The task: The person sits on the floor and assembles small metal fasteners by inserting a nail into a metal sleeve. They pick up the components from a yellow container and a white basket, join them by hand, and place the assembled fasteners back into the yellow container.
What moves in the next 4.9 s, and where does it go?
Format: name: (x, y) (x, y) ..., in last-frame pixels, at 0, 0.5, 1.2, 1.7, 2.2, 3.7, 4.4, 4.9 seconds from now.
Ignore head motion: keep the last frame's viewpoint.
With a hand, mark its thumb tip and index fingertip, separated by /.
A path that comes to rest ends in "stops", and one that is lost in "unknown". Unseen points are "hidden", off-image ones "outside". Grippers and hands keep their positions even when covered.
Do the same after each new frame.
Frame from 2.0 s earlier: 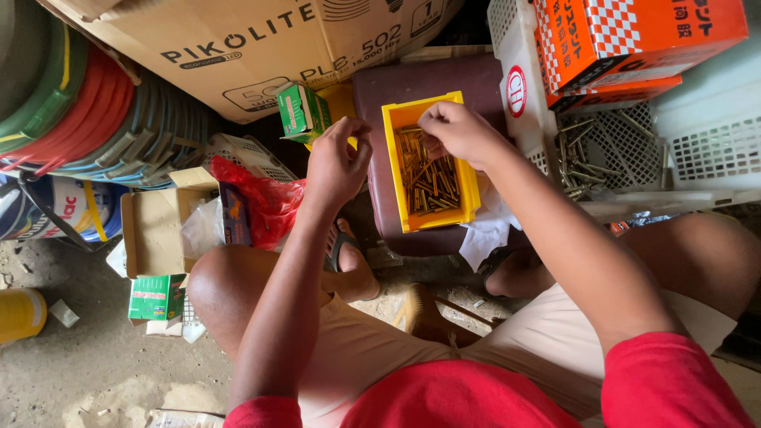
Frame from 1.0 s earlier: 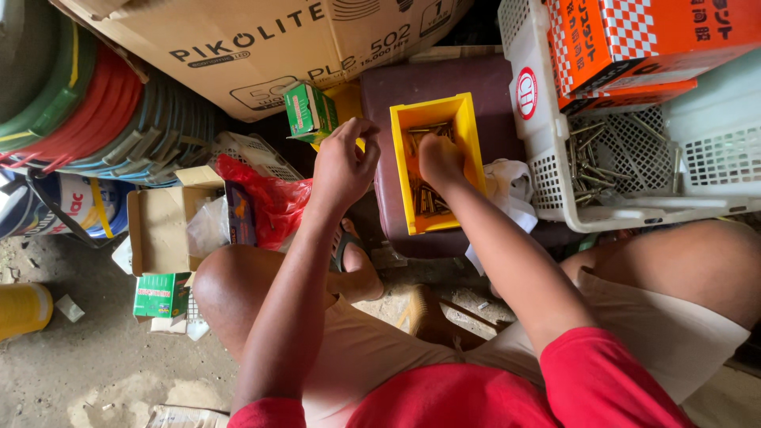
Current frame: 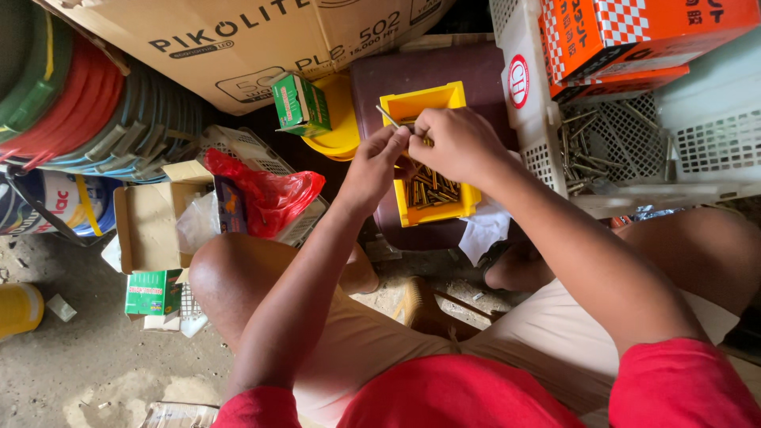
long metal bolt: (390, 119) (339, 97) (359, 101) (363, 101) (362, 100) (437, 157) stops
left hand: (405, 138)/(420, 147) (356, 115)/(370, 120) (374, 130)/(386, 128) (377, 132)/(386, 129) (376, 132)/(386, 129) (424, 176)/(439, 160) (426, 180)/(433, 180) (426, 160)/(427, 182)
right hand: (417, 142)/(422, 149) (432, 190)/(426, 196) (439, 187)/(446, 204) (432, 169)/(428, 181) (427, 187)/(429, 200) (441, 156)/(434, 151) (448, 125)/(434, 135) (435, 170)/(436, 161)

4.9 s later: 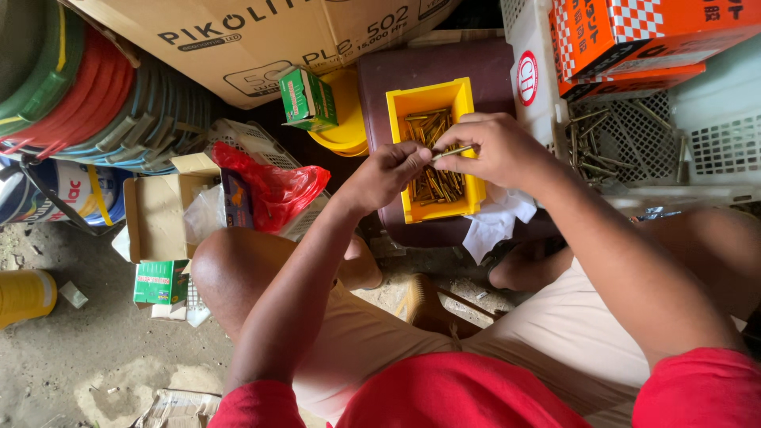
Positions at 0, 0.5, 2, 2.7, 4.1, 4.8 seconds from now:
long metal bolt: (447, 153) (374, 103) (431, 114) (450, 118) (452, 165) (453, 127)
metal sleeve: hidden hidden (453, 126) (468, 150) (499, 147) hidden
left hand: (430, 156)/(431, 179) (358, 130)/(371, 139) (436, 147)/(447, 148) (456, 154)/(477, 151) (453, 155)/(475, 156) (436, 139)/(451, 145)
right hand: (439, 167)/(439, 158) (447, 164)/(450, 163) (467, 135)/(462, 123) (466, 158)/(462, 138) (462, 150)/(486, 181) (482, 101)/(496, 138)

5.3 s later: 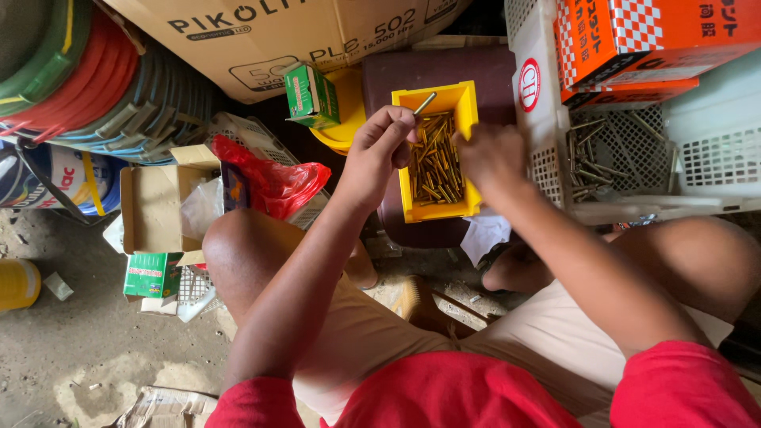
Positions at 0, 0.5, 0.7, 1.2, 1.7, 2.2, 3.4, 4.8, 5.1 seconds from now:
long metal bolt: (422, 107) (418, 106) (417, 107) (421, 105) (429, 118) (427, 121) (387, 104) (398, 106) (403, 108)
metal sleeve: hidden hidden hidden (464, 85) (460, 89) (439, 109) (392, 92) (403, 97) (408, 101)
left hand: (410, 125)/(418, 131) (405, 126)/(413, 130) (403, 125)/(413, 129) (405, 124)/(415, 135) (416, 134)/(423, 142) (418, 135)/(434, 137) (380, 117)/(393, 115) (389, 122)/(404, 121) (393, 125)/(407, 125)
right hand: (455, 144)/(467, 152) (447, 174)/(452, 188) (442, 172)/(447, 183) (469, 93)/(461, 90) (465, 100)/(459, 93) (447, 125)/(443, 112) (429, 154)/(415, 158) (402, 171)/(412, 170) (410, 167)/(410, 167)

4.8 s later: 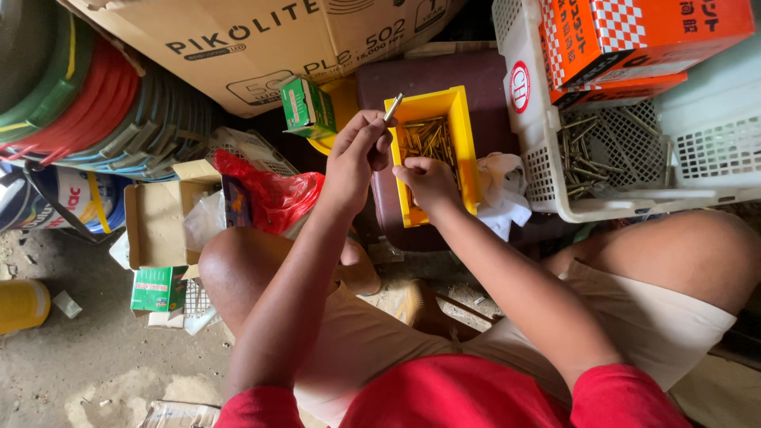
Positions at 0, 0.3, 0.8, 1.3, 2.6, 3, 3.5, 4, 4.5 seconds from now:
long metal bolt: (389, 114) (393, 116) (419, 133) (438, 149) (455, 158) (456, 160) (449, 165) (439, 172) (441, 169)
metal sleeve: (394, 106) (398, 109) (426, 128) (444, 146) (461, 157) (461, 158) (457, 163) stops
small metal nut: hidden hidden (442, 120) (453, 142) (471, 154) (471, 157) (469, 160) stops
left hand: (381, 130)/(395, 128) (385, 132)/(398, 132) (411, 141)/(415, 152) (432, 157)/(434, 168) (445, 166)/(441, 176) (447, 167)/(444, 179) (449, 170)/(439, 179) (452, 179)/(434, 183) (449, 177)/(424, 179)
right hand: (397, 177)/(408, 176) (405, 172)/(406, 173) (446, 123)/(451, 132) (458, 146)/(459, 138) (477, 159)/(471, 150) (474, 164)/(463, 151) (477, 166)/(478, 159) (476, 161)/(490, 176) (477, 165)/(494, 188)

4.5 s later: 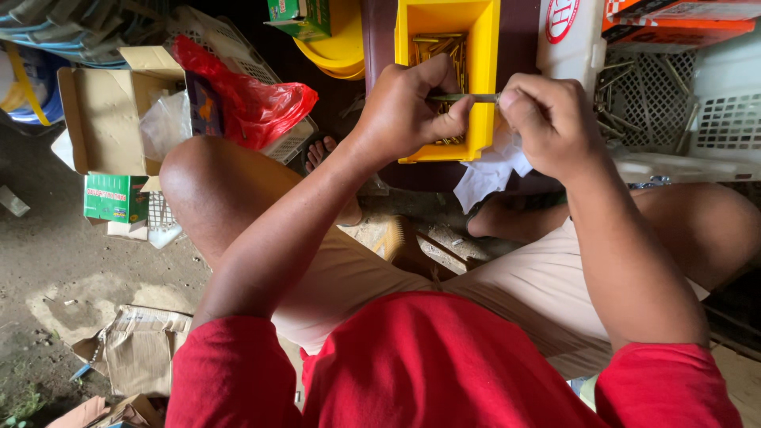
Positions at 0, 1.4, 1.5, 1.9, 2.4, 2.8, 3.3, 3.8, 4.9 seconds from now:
long metal bolt: (464, 97) (467, 84) (464, 84) (464, 79) (413, 22) (415, 22) (416, 26) (433, 42) (449, 55)
metal sleeve: (483, 99) (475, 84) (471, 83) (472, 79) (419, 19) (421, 18) (420, 23) (440, 40) (456, 53)
small metal nut: (499, 99) (491, 83) (488, 82) (493, 79) (430, 11) (432, 12) (432, 18) (451, 37) (468, 50)
left hand: (473, 109)/(441, 108) (459, 87)/(437, 102) (458, 86)/(434, 100) (455, 81)/(433, 97) (403, 24)/(388, 55) (404, 26)/(396, 55) (405, 29)/(396, 59) (421, 47)/(412, 68) (439, 59)/(419, 83)
right hand: (510, 98)/(521, 130) (493, 103)/(491, 79) (492, 92)/(489, 77) (502, 88)/(504, 58) (424, 96)/(432, 108) (421, 96)/(423, 112) (416, 92)/(419, 108) (482, 51)/(481, 50) (482, 51)/(481, 51)

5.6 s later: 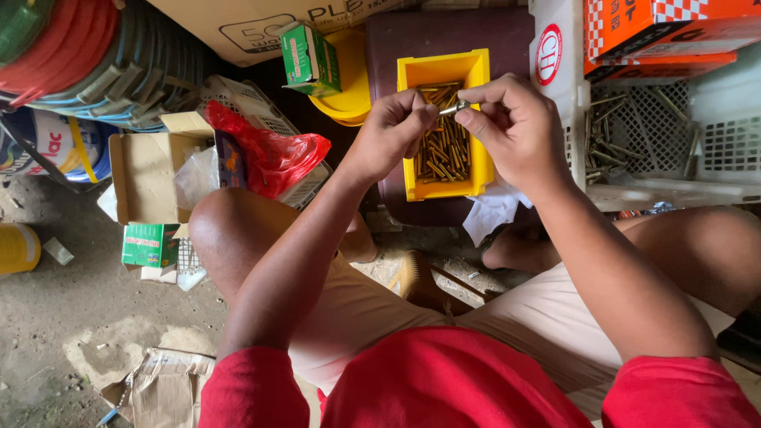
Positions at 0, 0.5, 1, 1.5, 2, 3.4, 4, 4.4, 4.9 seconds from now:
long metal bolt: (447, 112) (448, 112) (455, 117) (447, 128) stops
metal sleeve: (451, 111) (452, 111) (460, 116) (466, 127) stops
left hand: (435, 113)/(418, 135) (438, 116)/(424, 135) (445, 124)/(429, 138) (454, 136)/(440, 139) (452, 137)/(438, 141) (452, 134)/(430, 139) (455, 135)/(444, 142) stops
right hand: (462, 117)/(465, 104) (474, 113)/(471, 108) (482, 120)/(480, 114) (484, 115)/(490, 136) (479, 123)/(482, 138) (481, 138)/(488, 131) (482, 129)/(486, 137) (480, 132)/(484, 136) (477, 131)/(479, 130)

